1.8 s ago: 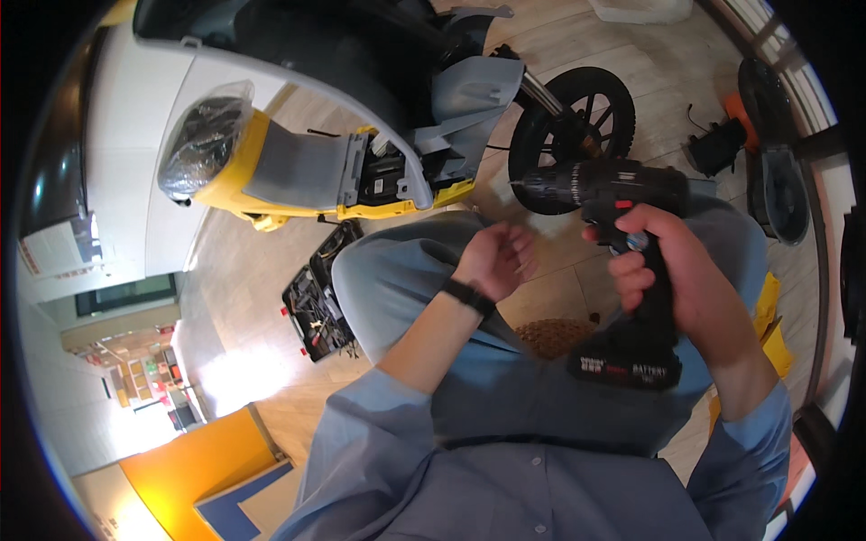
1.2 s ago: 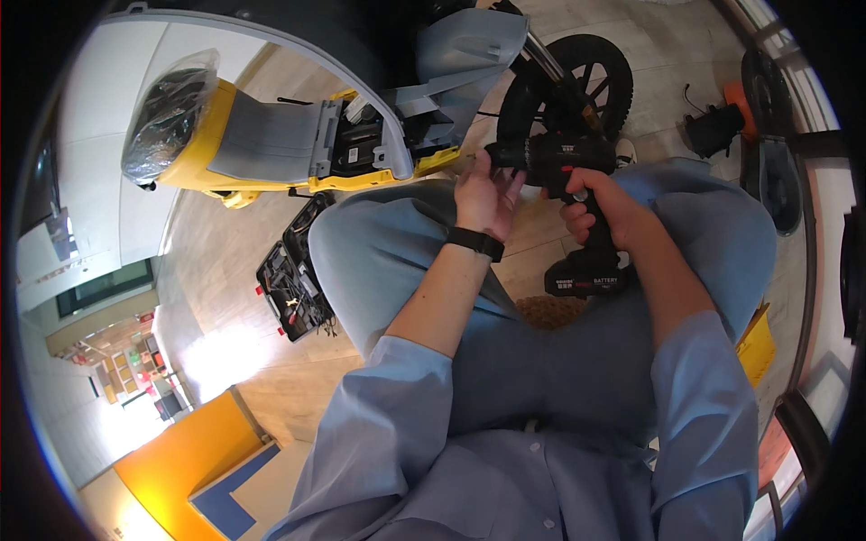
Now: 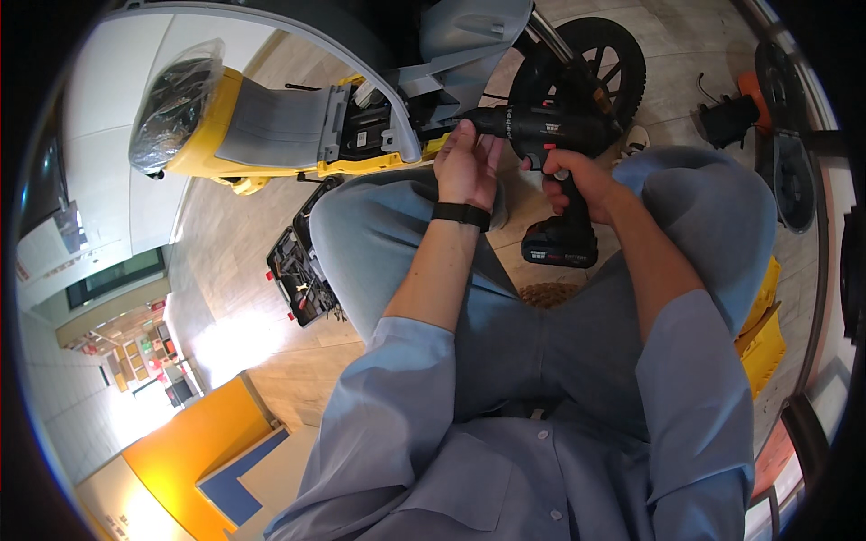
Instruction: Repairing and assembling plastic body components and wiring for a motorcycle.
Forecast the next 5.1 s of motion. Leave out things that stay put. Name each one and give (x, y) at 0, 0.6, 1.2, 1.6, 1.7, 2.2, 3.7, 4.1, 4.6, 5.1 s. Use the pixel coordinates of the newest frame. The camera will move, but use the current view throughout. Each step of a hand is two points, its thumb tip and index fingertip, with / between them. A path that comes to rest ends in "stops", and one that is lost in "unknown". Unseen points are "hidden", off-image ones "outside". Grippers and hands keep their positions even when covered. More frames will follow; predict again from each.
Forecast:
black cordless drill: (551, 141) (552, 140) (548, 143) (551, 142) (550, 143) (553, 141) (541, 148) (545, 142) (549, 130) (537, 155)
left hand: (464, 120)/(471, 119) (466, 120)/(468, 120) (462, 120)/(468, 124) (466, 118)/(459, 138) (465, 119)/(458, 139) (469, 118)/(462, 137) (460, 118)/(469, 119) (463, 118)/(472, 118) (458, 117)/(472, 114) (451, 125)/(468, 129)
right hand: (547, 165)/(529, 169) (549, 164)/(524, 170) (543, 171)/(526, 173) (549, 168)/(525, 172) (548, 169)/(524, 173) (549, 168)/(525, 172) (537, 180)/(517, 176) (539, 175)/(521, 176) (542, 157)/(529, 164) (532, 178)/(513, 181)

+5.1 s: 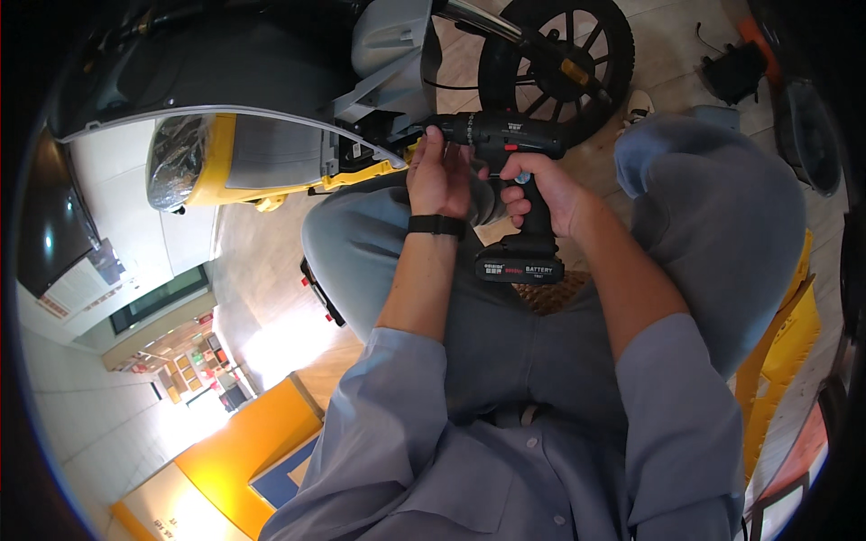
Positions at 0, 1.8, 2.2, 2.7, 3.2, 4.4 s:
black cordless drill: (513, 143) (508, 147) (507, 141) (494, 154) (619, 33) outside
left hand: (423, 129)/(443, 129) (423, 136)/(443, 130) (417, 126)/(437, 125) (327, 129)/(327, 131) (326, 101)/(305, 102) (370, 121)/(366, 96)
right hand: (504, 170)/(488, 176) (504, 185)/(493, 182) (504, 182)/(491, 177) (480, 185)/(472, 187) (539, 50)/(561, 39) outside

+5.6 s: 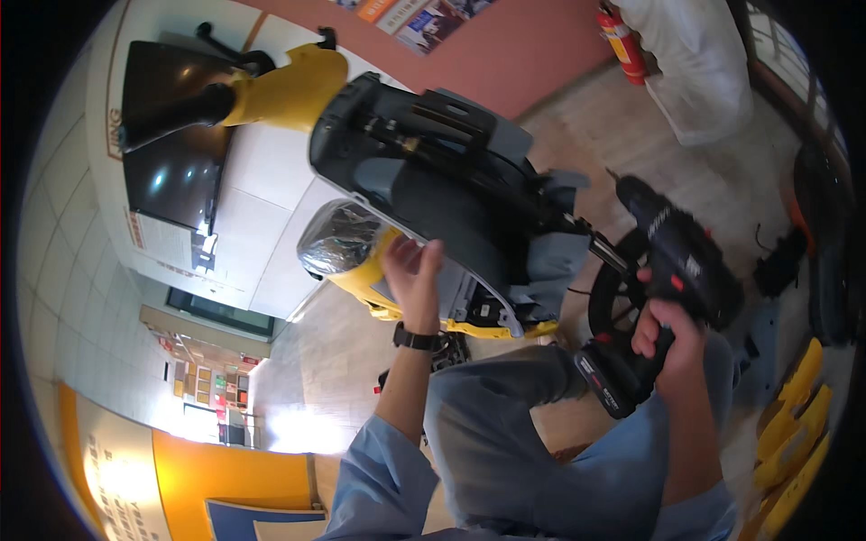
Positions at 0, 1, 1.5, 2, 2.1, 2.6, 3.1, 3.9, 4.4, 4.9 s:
black cordless drill: (674, 280) (617, 288) (628, 284) (649, 294) (641, 333) (586, 363) (583, 374) (581, 386) (580, 382) (573, 383)
left hand: (437, 247)/(403, 240) (501, 296)/(483, 271) (530, 344)/(518, 322) (518, 335)/(510, 311) (521, 330)/(510, 308) (524, 326)/(520, 314) (513, 347)/(511, 334) (536, 354)/(530, 341) (551, 330)/(549, 321) (555, 324)/(552, 325)
right hand: (660, 299)/(644, 275) (607, 321)/(588, 310) (615, 312)/(603, 312) (640, 320)/(625, 319) (631, 355)/(616, 354) (576, 378)/(566, 379) (574, 387)/(564, 388) (567, 392)/(556, 387) (573, 387)/(563, 379) (568, 390)/(556, 382)

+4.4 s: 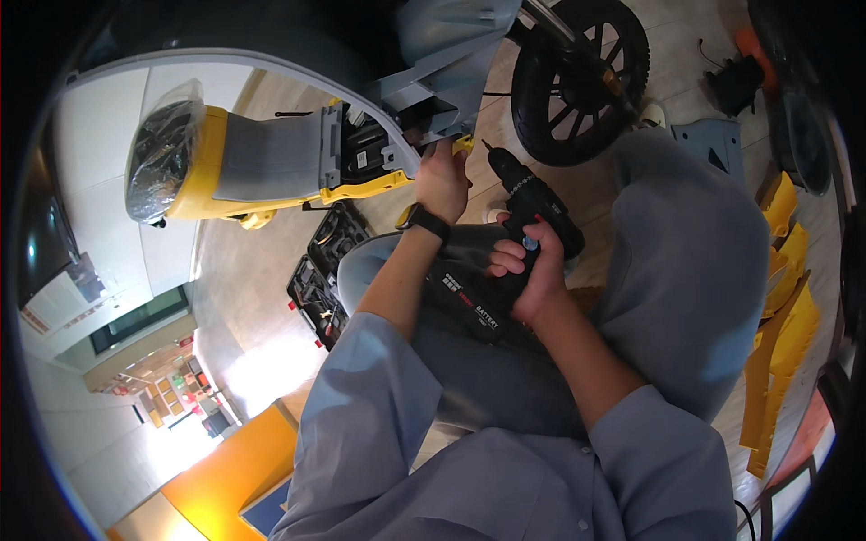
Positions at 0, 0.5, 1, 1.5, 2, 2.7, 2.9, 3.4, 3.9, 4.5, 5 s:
black cordless drill: (536, 218) (527, 221) (527, 218) (525, 219) (521, 217) (552, 201) (543, 208) (534, 215) stops
left hand: (464, 155)/(457, 145) (469, 146)/(464, 149) (472, 146)/(464, 146) (474, 146)/(464, 146) (485, 178)/(456, 136) (531, 160)/(535, 171) (526, 165)/(529, 176) (514, 162)/(519, 168) (473, 144)/(485, 144) stops
right hand: (529, 229)/(508, 219) (522, 234)/(499, 226) (522, 232)/(499, 223) (520, 232)/(498, 222) (498, 239)/(486, 220) (576, 201)/(560, 180) (564, 206)/(552, 188) (558, 215)/(546, 192) stops

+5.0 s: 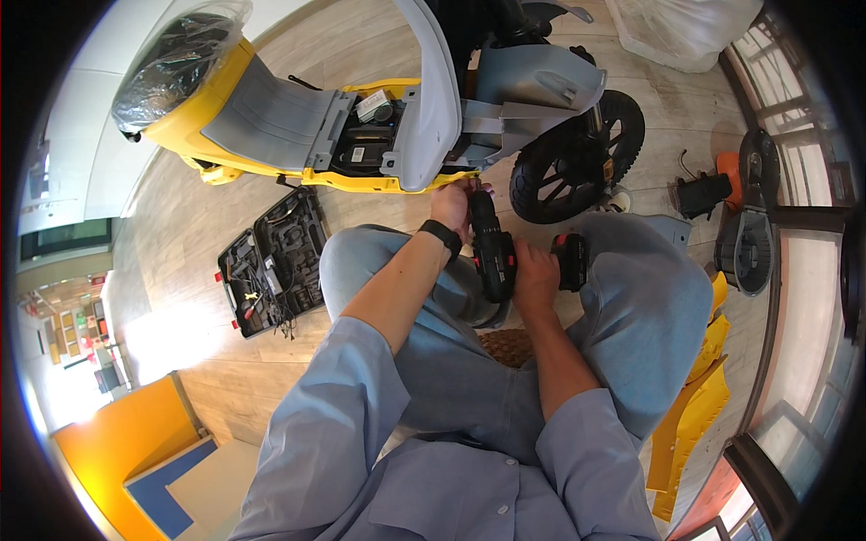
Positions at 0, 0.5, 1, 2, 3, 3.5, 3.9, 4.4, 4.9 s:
black cordless drill: (498, 256) (496, 256) (496, 256) (506, 265) (766, 226) (804, 221) (792, 217) (755, 192) (748, 198)
left hand: (466, 177)/(474, 179) (466, 176)/(473, 177) (469, 178)/(476, 177) (478, 176)/(480, 177) (282, 268)/(285, 282) (338, 293)/(343, 299) (356, 306)/(357, 310) (349, 182)/(356, 187) (458, 165)/(461, 178)
right hand: (521, 260)/(516, 241) (519, 259)/(516, 241) (520, 259)/(517, 240) (529, 274)/(525, 253) (768, 254)/(755, 215) (805, 252)/(799, 213) (796, 241)/(800, 217) (765, 205)/(748, 172) (751, 215)/(732, 179)

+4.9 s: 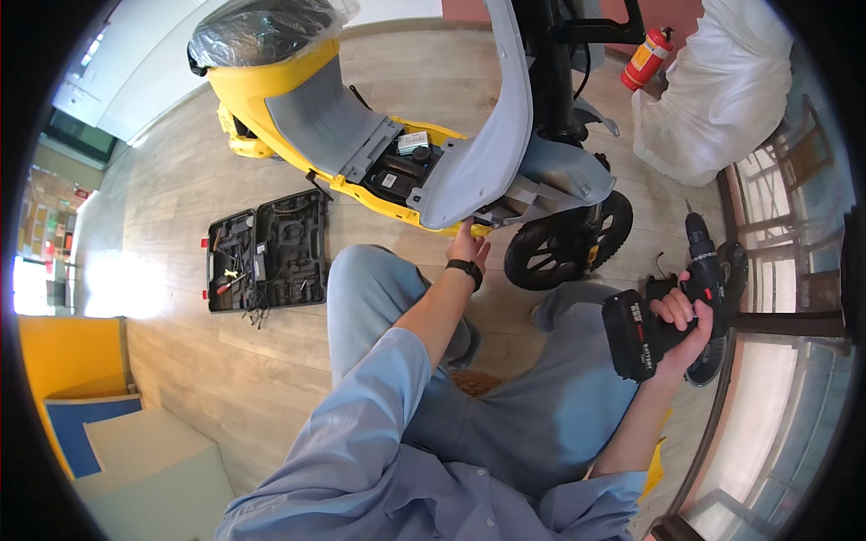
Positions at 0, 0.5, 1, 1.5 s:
black cordless drill: (701, 288) (696, 276) (693, 272) (685, 261)
left hand: (471, 218)/(466, 230) (471, 235)/(471, 233) (426, 214)/(426, 218) (418, 210)/(419, 212)
right hand: (701, 301)/(691, 274) (700, 291)/(686, 262) (695, 287)/(679, 256) (688, 278)/(670, 247)

